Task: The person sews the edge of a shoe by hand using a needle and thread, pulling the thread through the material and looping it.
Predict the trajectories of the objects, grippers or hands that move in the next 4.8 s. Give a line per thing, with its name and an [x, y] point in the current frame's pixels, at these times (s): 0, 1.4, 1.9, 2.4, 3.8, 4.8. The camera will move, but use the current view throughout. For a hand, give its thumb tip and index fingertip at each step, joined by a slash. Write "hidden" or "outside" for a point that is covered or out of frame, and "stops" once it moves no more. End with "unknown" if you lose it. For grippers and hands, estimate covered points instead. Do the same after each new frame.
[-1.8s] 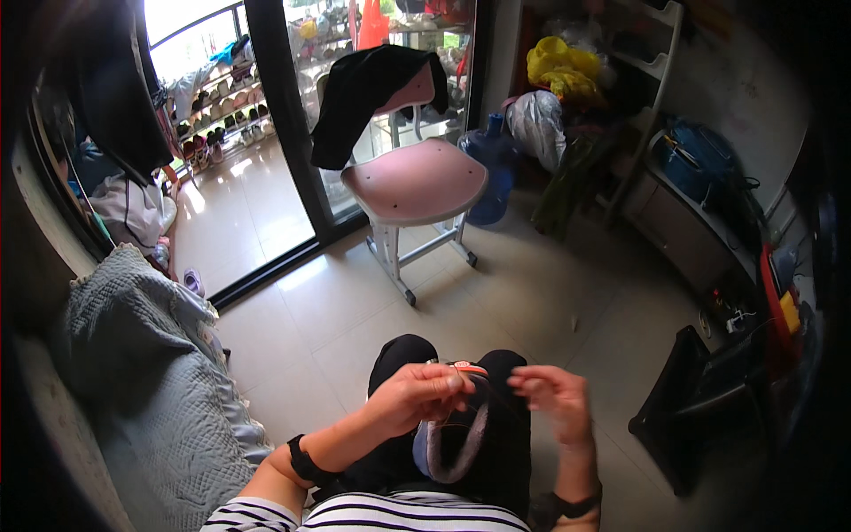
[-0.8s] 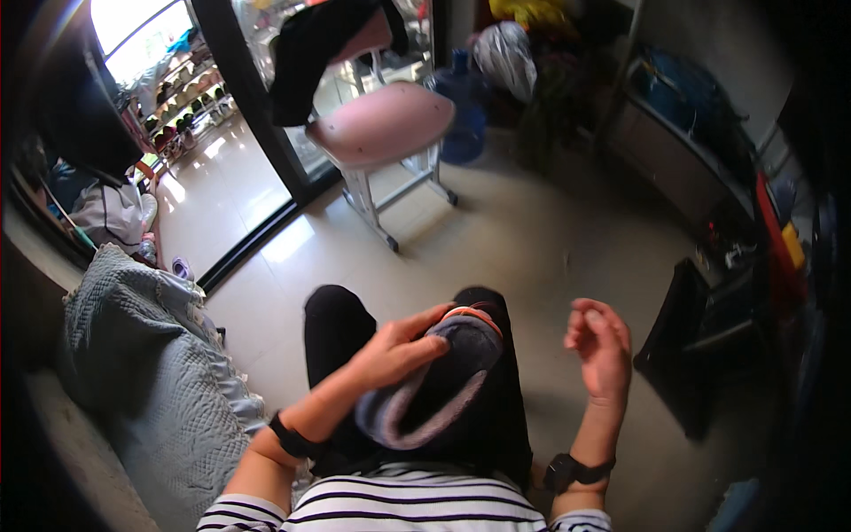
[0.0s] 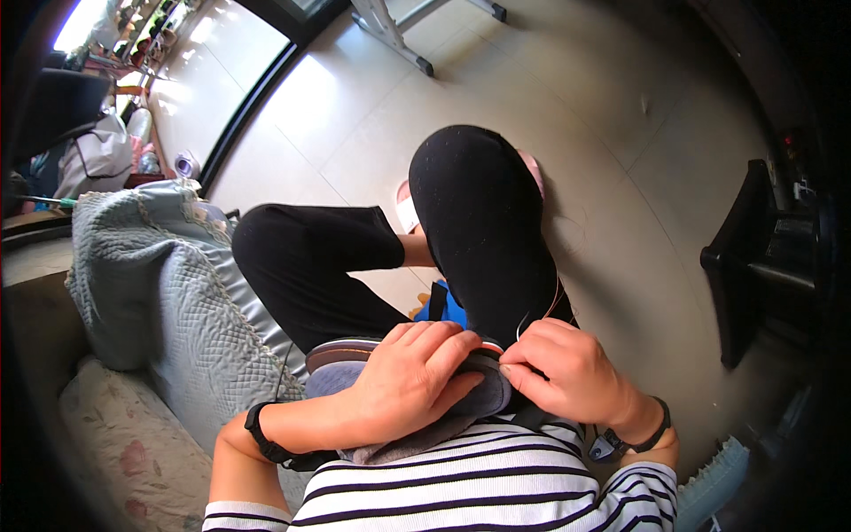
grey fleece-lined slipper with orange-striped sole: [399, 392] [424, 372] [419, 372] [418, 371] stops
sewing needle with orange thread: [503, 362] [530, 357] [527, 367] [524, 360] [527, 398] [525, 365]
left hand: [474, 380]/[475, 341] [489, 392]/[503, 381] [483, 396]/[501, 384] [485, 395]/[491, 377] [491, 399]/[520, 375] [472, 405]/[495, 394]
right hand: [511, 371]/[512, 361] [542, 349]/[555, 346] [536, 360]/[549, 354] [534, 353]/[547, 348] [539, 395]/[550, 384] [531, 373]/[544, 366]

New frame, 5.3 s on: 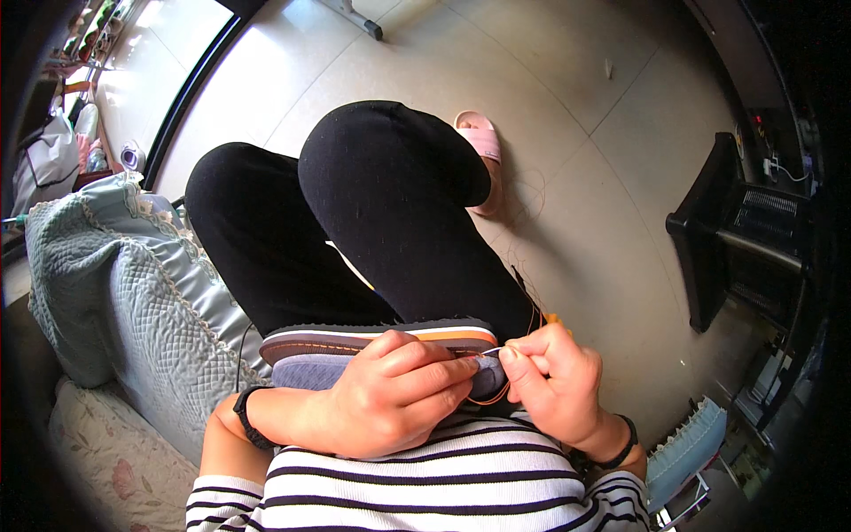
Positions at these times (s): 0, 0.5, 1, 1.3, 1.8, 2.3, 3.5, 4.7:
grey fleece-lined slipper with orange-striped sole: [372, 360] [370, 362] [367, 364] [369, 361] [372, 363] [374, 363] [413, 411] [370, 362]
sewing needle with orange thread: [493, 350] [487, 359] [505, 377] [516, 362] [499, 358] [508, 355] [457, 354] [485, 361]
left hand: [446, 398]/[466, 385] [447, 406]/[467, 390] [437, 427]/[464, 392] [445, 419]/[461, 390] [439, 413]/[468, 387] [441, 409]/[465, 387] [441, 365]/[456, 345] [452, 396]/[470, 382]
right hand: [503, 353]/[513, 355] [504, 357]/[506, 360] [505, 359]/[486, 333] [531, 377]/[521, 361] [513, 381]/[516, 372] [518, 358]/[524, 354] [568, 247]/[560, 229] [496, 354]/[498, 340]

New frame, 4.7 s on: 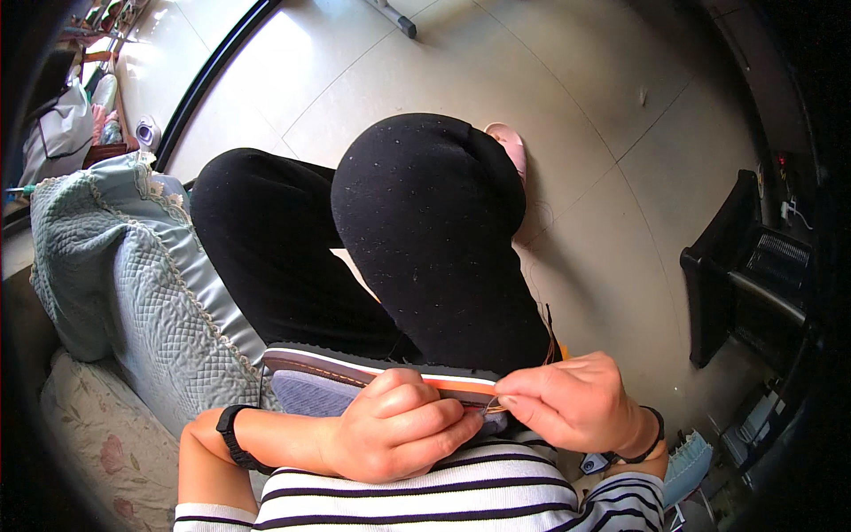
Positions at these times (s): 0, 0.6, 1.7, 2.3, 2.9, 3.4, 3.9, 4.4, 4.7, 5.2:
grey fleece-lined slipper with orange-striped sole: [379, 390] [378, 390] [376, 388] [380, 393] [385, 408] [387, 408] [385, 404] [384, 405] [384, 404] [366, 388]
sewing needle with orange thread: [495, 403] [494, 405] [490, 408] [491, 401] [492, 388] [491, 386] [491, 388] [491, 388] [490, 387] [473, 361]
left hand: [457, 428]/[477, 420] [447, 448]/[473, 423] [452, 444]/[475, 423] [464, 420]/[471, 369] [465, 409]/[472, 359] [467, 408]/[483, 365] [462, 405]/[482, 368] [465, 406]/[479, 365] [460, 405]/[479, 366] [451, 386]/[461, 337]
right hand: [506, 396]/[511, 385] [510, 398]/[506, 387] [505, 407]/[503, 396] [503, 403]/[505, 393] [494, 382]/[511, 384] [506, 381]/[515, 389] [507, 376]/[509, 390] [504, 378]/[509, 391] [494, 380]/[507, 387] [475, 350]/[494, 361]

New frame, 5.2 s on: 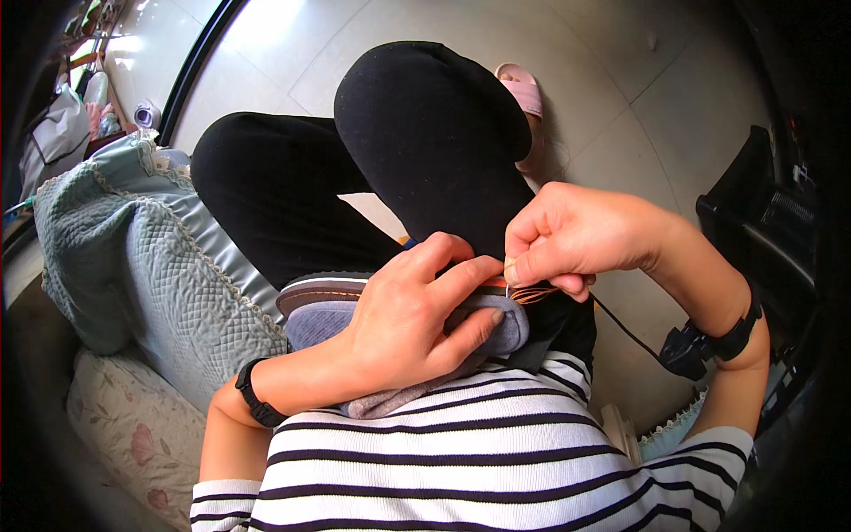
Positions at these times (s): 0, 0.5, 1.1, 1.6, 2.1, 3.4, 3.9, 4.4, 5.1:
grey fleece-lined slipper with orange-striped sole: [399, 327] [395, 327] [398, 327] [396, 332] [385, 315] [378, 160] [397, 179] [422, 160] [447, 226]
sewing needle with orange thread: [509, 290] [505, 279] [509, 278] [491, 283] [440, 234] [184, 71] [223, 54] [569, 201] [570, 199]
left hand: [487, 319]/[496, 266] [480, 307]/[489, 265] [482, 317]/[495, 269] [482, 319]/[492, 275] [425, 242]/[412, 166] [299, 74]/[307, 63] [321, 53]/[338, 33] [338, 95]/[349, 51] [401, 183]/[395, 109]
right hand: [512, 278]/[531, 290] [516, 273]/[511, 287] [516, 262]/[524, 270] [508, 294]/[521, 288] [461, 279]/[460, 246] [179, 80]/[202, 69] [279, 33]/[310, 61] [712, 320]/[711, 319] [629, 180]/[614, 183]

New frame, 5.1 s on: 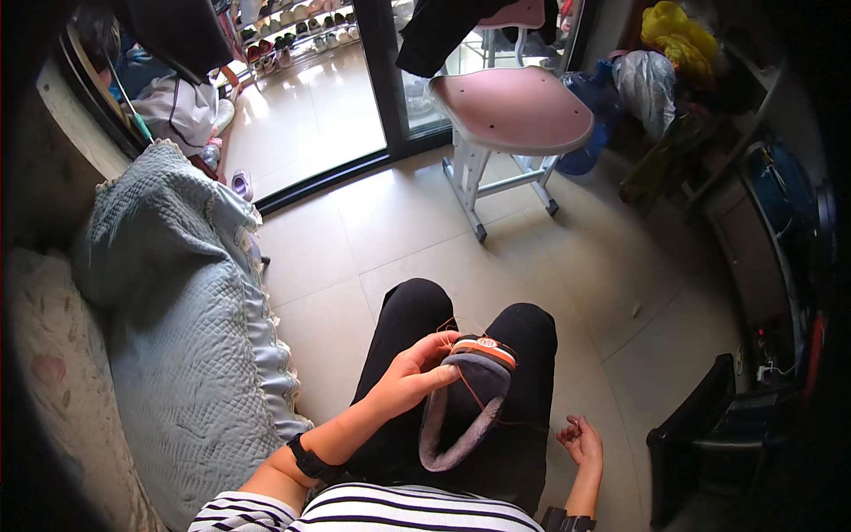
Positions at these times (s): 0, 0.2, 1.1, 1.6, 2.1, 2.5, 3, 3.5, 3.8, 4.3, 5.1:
sewing needle with orange thread: [532, 427] [536, 426] [458, 360] [287, 313] [246, 350] [273, 262] [331, 327] [510, 429] [432, 376] [413, 368] [456, 377]
left hand: [457, 371]/[463, 336] [457, 369]/[464, 336] [362, 297]/[378, 308] [94, 209]/[100, 232] [43, 287]/[50, 295] [72, 141]/[91, 107] [78, 121]/[98, 83] [380, 326]/[395, 354] [331, 333]/[346, 357] [336, 357]/[355, 372] [408, 379]/[433, 358]
right hand: [582, 415]/[569, 418] [579, 416]/[570, 414] [524, 377]/[528, 375] [465, 384]/[483, 369] [466, 377]/[482, 371] [465, 374]/[477, 376] [505, 383]/[491, 374] [634, 531]/outside [640, 413]/[633, 428] [498, 394]/[496, 371] [504, 402]/[497, 380]

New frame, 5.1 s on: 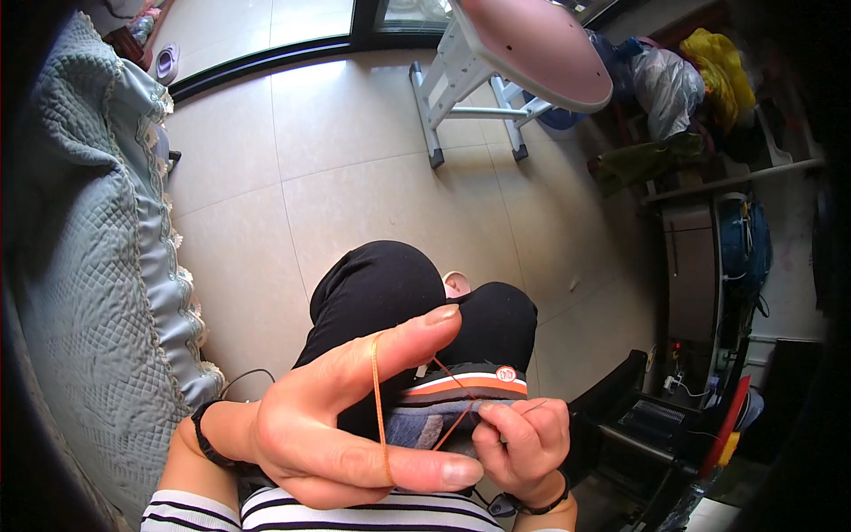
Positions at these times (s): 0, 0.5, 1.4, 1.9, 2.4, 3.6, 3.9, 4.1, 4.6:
sewing needle with orange thread: [445, 419] [461, 439] [457, 435] [464, 431] [464, 420] [473, 433] stops
left hand: [399, 460]/[455, 453] [422, 486]/[451, 464] outside/[454, 394] [394, 527]/[473, 381] [426, 524]/[483, 405] [461, 506]/[477, 423] unknown
right hand: [480, 422]/[483, 406] [486, 428]/[487, 418] [487, 428]/[485, 414] [488, 431]/[483, 414] [486, 427]/[484, 413] [503, 417]/[516, 418] [502, 420]/[514, 419] [501, 421]/[513, 421] [490, 422]/[508, 413]

